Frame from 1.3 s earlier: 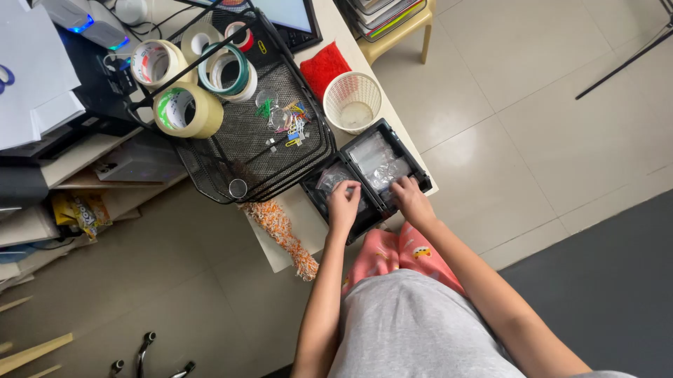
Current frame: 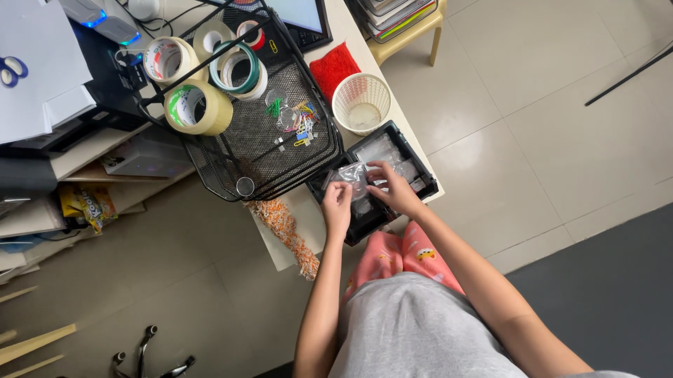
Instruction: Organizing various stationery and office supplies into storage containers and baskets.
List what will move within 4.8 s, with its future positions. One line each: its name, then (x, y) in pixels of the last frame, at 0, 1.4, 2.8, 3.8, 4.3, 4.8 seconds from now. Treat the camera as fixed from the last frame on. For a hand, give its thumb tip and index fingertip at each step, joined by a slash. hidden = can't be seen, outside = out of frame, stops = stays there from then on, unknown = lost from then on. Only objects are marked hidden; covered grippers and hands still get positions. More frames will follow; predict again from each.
small clear plastic bag: (352, 178) (394, 183) (392, 186) hidden hidden hidden
small clear plastic bag: hidden (341, 181) (341, 181) (348, 178) (375, 183) (403, 183)
left hand: (349, 185)/(348, 186) (381, 184)/(381, 175) (399, 202)/(397, 204) (350, 191)/(345, 185) (375, 188)/(370, 175) (403, 187)/(399, 180)
right hand: (368, 188)/(369, 166) (409, 184)/(410, 183) (406, 190)/(402, 182) (362, 192)/(357, 178) (383, 186)/(383, 178) (412, 180)/(409, 175)

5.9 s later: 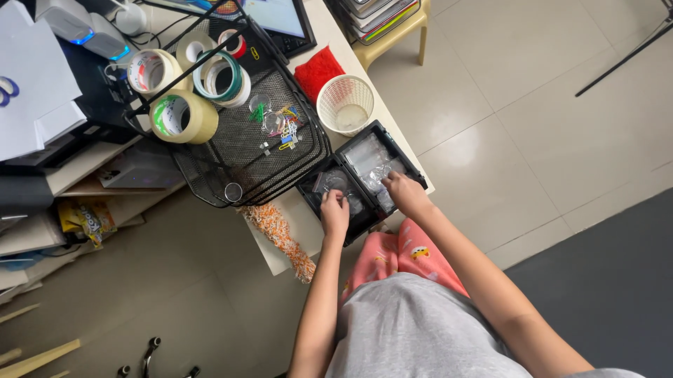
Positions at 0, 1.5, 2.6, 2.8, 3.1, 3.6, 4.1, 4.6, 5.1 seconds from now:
small clear plastic bag: (332, 184) (369, 180) (383, 179) hidden hidden hidden hidden hidden hidden
small clear plastic bag: hidden hidden (334, 184) (334, 184) (331, 183) (339, 194) (371, 189) (388, 182) (390, 187)
left hand: (346, 195)/(341, 191) (373, 188)/(365, 179) (351, 200)/(331, 188) (347, 197)/(327, 185) (342, 195)/(337, 186) (354, 196)/(348, 195) (362, 188)/(352, 177) (388, 193)/(384, 187) (390, 190)/(387, 186)
right hand: (394, 189)/(387, 185) (378, 186)/(376, 172) (391, 202)/(383, 195) (387, 198)/(377, 189) (383, 195)/(370, 185) (359, 204)/(354, 191) (376, 199)/(373, 181) (396, 190)/(394, 185) (401, 190)/(396, 185)

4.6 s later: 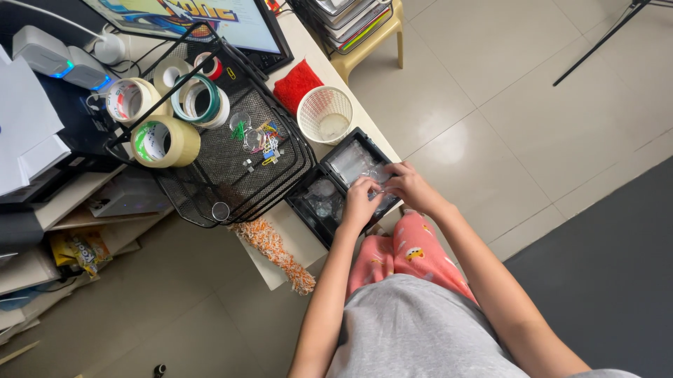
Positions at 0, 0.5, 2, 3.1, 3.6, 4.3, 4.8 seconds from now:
small clear plastic bag: (323, 200) (323, 200) (343, 197) (361, 185) (367, 191) hidden hidden
left hand: (382, 194)/(377, 189) (384, 191)/(381, 188) (339, 188)/(332, 183) (346, 182)/(343, 176) (340, 204)/(320, 192) (339, 203)/(336, 204) (335, 190)/(331, 188)
right hand: (389, 191)/(386, 187) (395, 191)/(389, 186) (350, 208)/(341, 178) (368, 181)/(365, 171) (368, 188)/(360, 181) (353, 205)/(338, 178) (354, 212)/(342, 192)

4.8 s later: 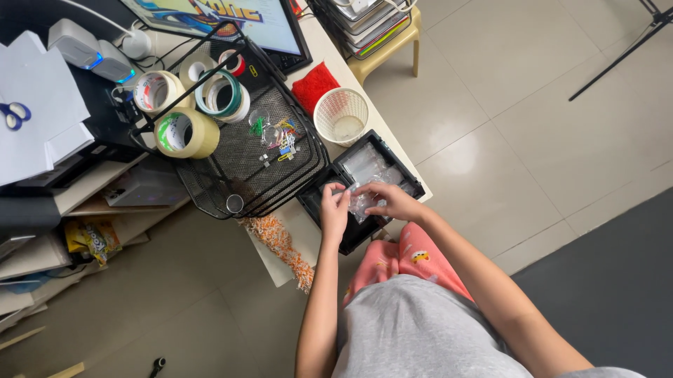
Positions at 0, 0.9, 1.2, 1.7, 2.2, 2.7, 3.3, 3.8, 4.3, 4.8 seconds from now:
small clear plastic bag: (361, 203) (387, 188) (384, 194) hidden hidden hidden hidden hidden hidden hidden
small clear plastic bag: (335, 189) (335, 189) (335, 189) (334, 192) (342, 193) (349, 197) (361, 210) (368, 217) (377, 201) (378, 209)
left hand: (347, 192)/(344, 189) (384, 179)/(385, 174) (372, 180)/(370, 172) (342, 190)/(326, 189) (349, 196)/(344, 191) (343, 199)/(319, 181) (357, 210)/(349, 208) (365, 217)/(357, 213) (380, 200)/(366, 183) (363, 210)/(366, 203)
right hand: (366, 214)/(355, 194) (396, 187)/(385, 181) (395, 189)/(387, 183) (373, 192)/(361, 184) (355, 203)/(346, 182) (364, 195)/(363, 187) (372, 199)/(373, 193) (372, 201)/(360, 201) (379, 203)/(373, 194) (384, 196)/(374, 192)

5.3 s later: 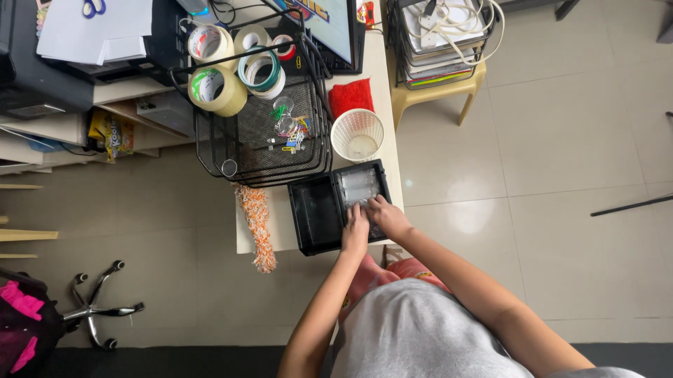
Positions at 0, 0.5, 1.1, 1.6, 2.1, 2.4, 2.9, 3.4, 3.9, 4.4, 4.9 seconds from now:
narrow masking tape roll with green core: (210, 87) (210, 87) (210, 87) (210, 87) (210, 87) (210, 87) (210, 87) (215, 81) (208, 122) (257, 193) (286, 210)
wide yellowish packing tape roll: (231, 97) (231, 97) (231, 97) (231, 97) (231, 97) (231, 97) (231, 97) (233, 96) (235, 124) (300, 197) (321, 197)
small white plastic basket: (357, 135) (357, 135) (384, 122) (372, 128) (353, 123) stops
left hand: (362, 221)/(362, 209) (372, 203)/(368, 190) (369, 193)/(366, 186) (341, 183)/(339, 176) (266, 179)/(263, 168) (270, 171)/(264, 156) (301, 140)/(297, 122) (243, 107)/(236, 102) (238, 135)/(241, 124) (275, 209)/(283, 204) (303, 220)/(307, 218)
right hand: (377, 217)/(367, 210) (376, 164)/(370, 148) (393, 162)/(386, 155) (380, 160)/(376, 142) (318, 144)/(312, 130) (312, 132)/(309, 124) (312, 137)/(308, 122) (281, 145)/(274, 125) (255, 140)/(255, 131) (311, 198)/(313, 184) (332, 208)/(318, 186)

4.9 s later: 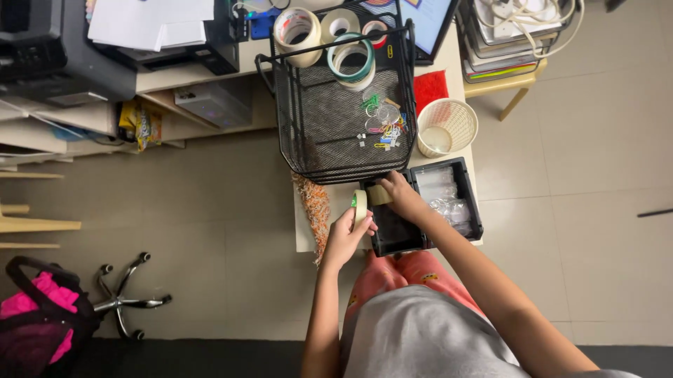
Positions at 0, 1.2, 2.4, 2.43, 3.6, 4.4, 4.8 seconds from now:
narrow masking tape roll with green core: (360, 208) (349, 163) (307, 107) (310, 108) (329, 103) (343, 84) (339, 149)
clear tape roll with white core: (340, 26) (340, 26) (340, 26) (340, 26) (367, 74) (417, 164) (396, 202)
left hand: (369, 218)/(371, 216) (364, 180)/(366, 174) (337, 104)/(332, 100) (340, 104)/(336, 102) (353, 113)/(342, 107) (361, 101)/(348, 91) (363, 161)/(352, 158)
right hand: (388, 206)/(375, 183) (377, 178)/(372, 169) (304, 20)/(315, 23) (318, 17)/(327, 17) (369, 80)/(375, 47) (415, 172)/(423, 149) (400, 209)/(396, 190)

